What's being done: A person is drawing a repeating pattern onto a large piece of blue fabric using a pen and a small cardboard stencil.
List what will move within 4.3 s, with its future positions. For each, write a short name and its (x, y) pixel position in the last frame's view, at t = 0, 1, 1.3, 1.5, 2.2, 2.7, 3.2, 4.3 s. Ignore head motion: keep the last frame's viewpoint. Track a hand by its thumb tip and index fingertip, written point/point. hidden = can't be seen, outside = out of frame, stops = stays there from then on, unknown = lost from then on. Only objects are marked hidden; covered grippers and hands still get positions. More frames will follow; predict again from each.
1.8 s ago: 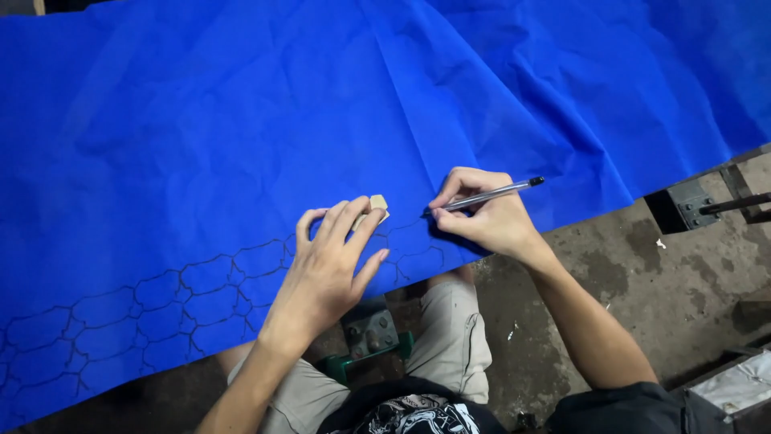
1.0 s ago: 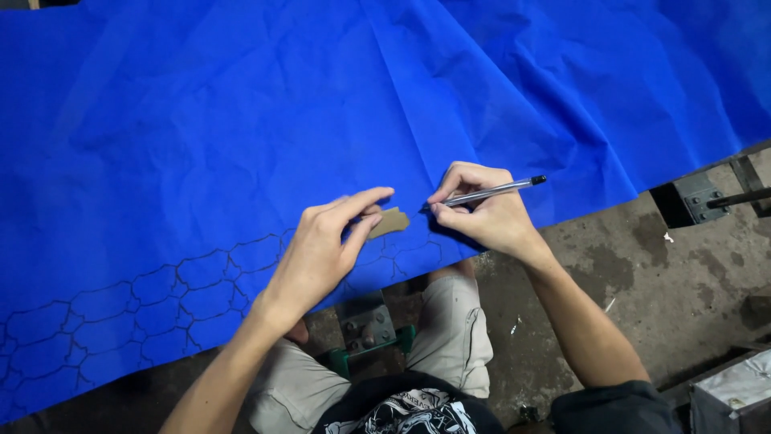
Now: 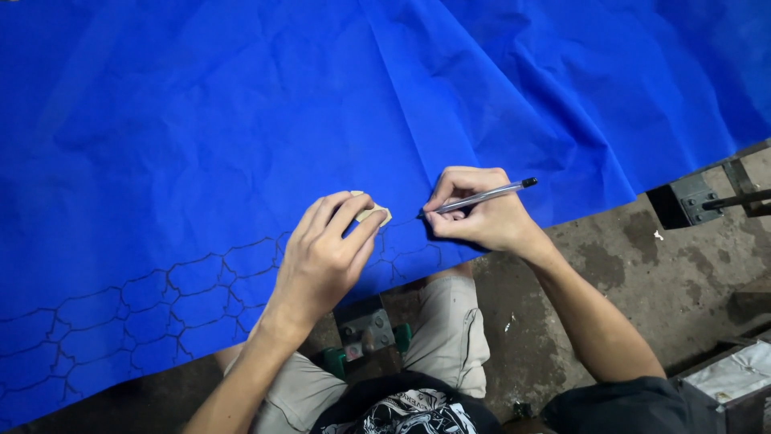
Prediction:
clear ballpoint pen with black cap: (478, 198) (479, 203) (481, 202) (480, 203) (482, 201) (500, 192) (497, 209) (498, 219)
right hand: (423, 214)/(428, 209) (420, 213)/(431, 213) (420, 211)/(433, 213) (419, 211)/(435, 212) (420, 211)/(438, 214) (434, 204)/(449, 204) (439, 219)/(448, 216) (433, 231)/(453, 235)

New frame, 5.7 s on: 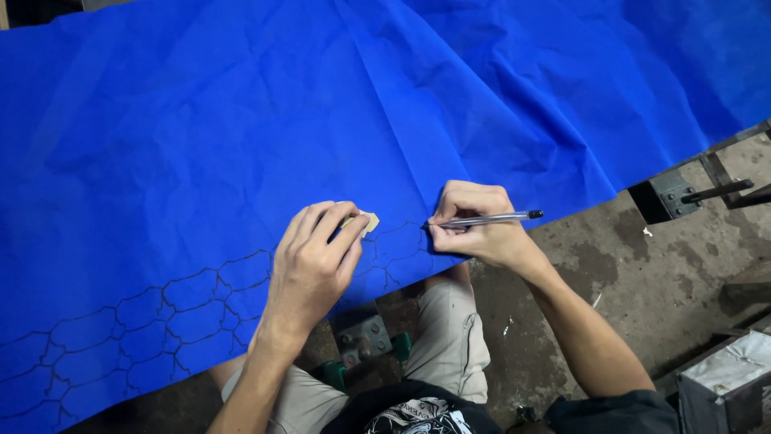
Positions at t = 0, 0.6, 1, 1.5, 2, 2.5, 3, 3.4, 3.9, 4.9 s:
clear ballpoint pen with black cap: (483, 219) (485, 212) (450, 224) (439, 218) (436, 222) (437, 225) (437, 222) (432, 223) (434, 223) (429, 219)
small cardboard stencil: (364, 223) (362, 222) (349, 219) (365, 234) (340, 234) stops
left hand: (358, 226)/(364, 221) (355, 226)/(363, 220) (338, 225)/(349, 217) (352, 237)/(365, 232) (351, 230)/(341, 225) stops
right hand: (422, 224)/(440, 229) (427, 221)/(440, 222) (392, 245)/(399, 241) (386, 254)/(397, 246) (382, 256)/(395, 249) (382, 257)/(406, 252) (381, 253)/(410, 250) (374, 253)/(400, 250) (378, 253)/(406, 251) (374, 241)/(390, 241)

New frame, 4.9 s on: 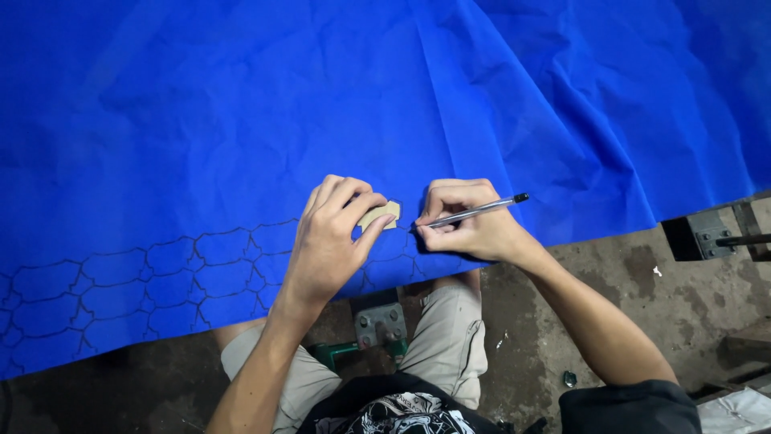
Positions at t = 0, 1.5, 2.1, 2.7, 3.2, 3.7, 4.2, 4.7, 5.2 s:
right hand: (411, 226)/(427, 229) (412, 236)/(436, 235) (410, 234)/(438, 237) (411, 239)/(441, 239) (410, 237)/(441, 237) (407, 231)/(436, 235) (407, 230)/(432, 235) (409, 233)/(432, 236) (410, 239)/(441, 240)

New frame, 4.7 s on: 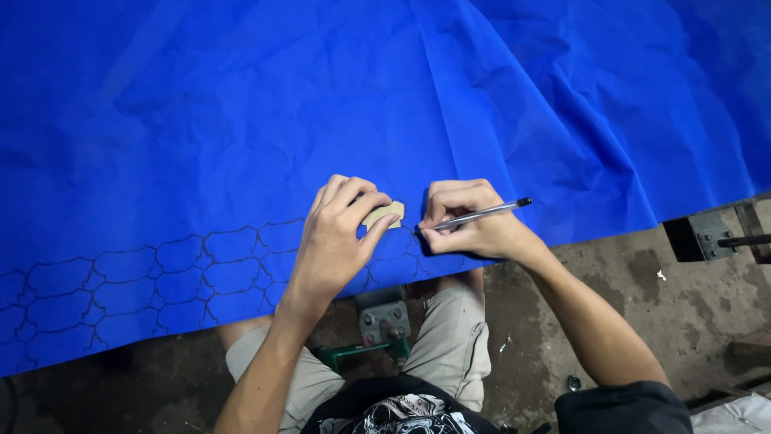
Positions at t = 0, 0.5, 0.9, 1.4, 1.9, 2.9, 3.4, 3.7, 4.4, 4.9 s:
clear ballpoint pen with black cap: (472, 217) (475, 218) (475, 219) (476, 218) (489, 206) (490, 212) stops
small cardboard stencil: (383, 215) (383, 215) (383, 215) (385, 215) (383, 214) (369, 193) (355, 195) (365, 201) stops
left hand: (397, 213)/(388, 208) (398, 214)/(389, 208) (398, 214)/(389, 209) (398, 213)/(390, 208) (397, 213)/(391, 208) (367, 191)/(381, 178) (366, 195)/(358, 182) (380, 202)/(372, 185) stops
right hand: (414, 231)/(436, 234) (415, 237)/(445, 238) (415, 239)/(445, 239) (415, 239)/(442, 240) (425, 230)/(445, 229) (436, 221)/(437, 209) (428, 223)/(437, 216) (428, 223)/(436, 220) (427, 223)/(438, 223) (426, 222)/(444, 226)

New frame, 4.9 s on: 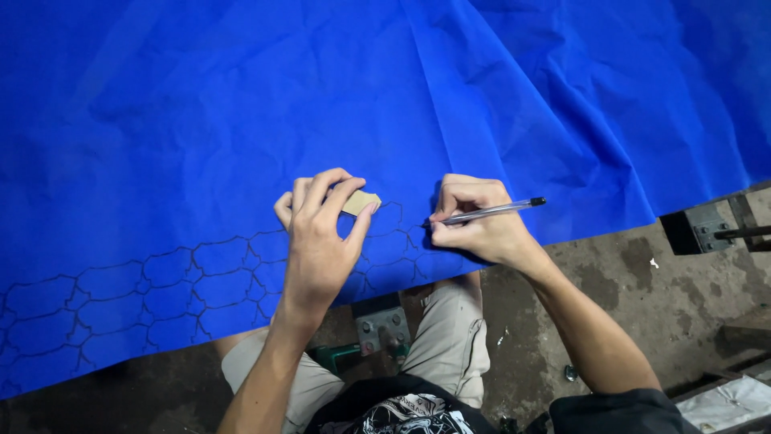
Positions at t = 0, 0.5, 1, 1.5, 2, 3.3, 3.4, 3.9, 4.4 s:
clear ballpoint pen with black cap: (484, 212) (485, 209) (475, 219) (479, 221) (479, 221) (484, 220) (512, 202) (557, 222) (487, 212)
small cardboard stencil: (360, 204) (359, 203) (358, 204) (359, 205) (360, 206) (361, 206) (363, 209) (354, 196) (413, 209)
left hand: (375, 205)/(365, 187) (375, 205)/(365, 189) (374, 204)/(364, 191) (374, 206)/(364, 192) (375, 206)/(365, 192) (373, 204)/(366, 195) (368, 203)/(367, 195) (356, 191)/(342, 153) (419, 204)/(419, 191)
right hand: (422, 222)/(441, 225) (425, 220)/(439, 219) (415, 227)/(427, 227) (415, 224)/(430, 227) (416, 224)/(434, 230) (421, 223)/(434, 224) (455, 182)/(464, 189) (554, 168)/(511, 162) (436, 210)/(428, 194)

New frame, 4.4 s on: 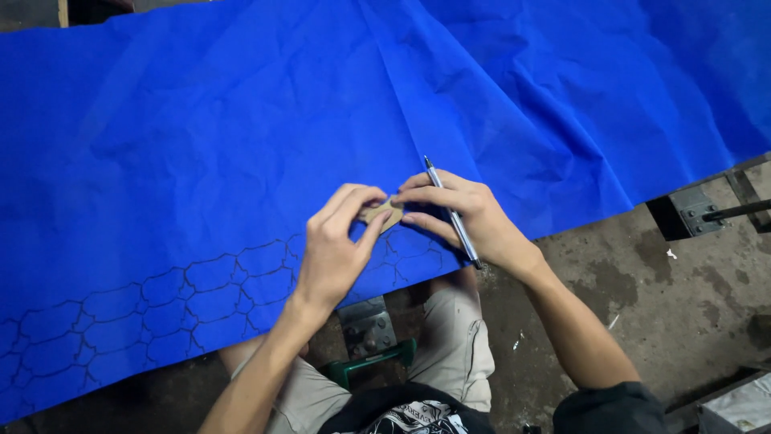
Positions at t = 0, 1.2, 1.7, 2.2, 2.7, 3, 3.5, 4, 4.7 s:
small cardboard stencil: (382, 215) (396, 213) (394, 214) (395, 214) (395, 214) (398, 216) stops
left hand: (389, 209)/(387, 198) (345, 194)/(363, 189) (392, 225)/(380, 210) (391, 228)/(377, 200) (390, 227)/(380, 212) (391, 212)/(391, 211) (403, 218)/(389, 192) (396, 217)/(391, 209) (394, 216)/(392, 206)

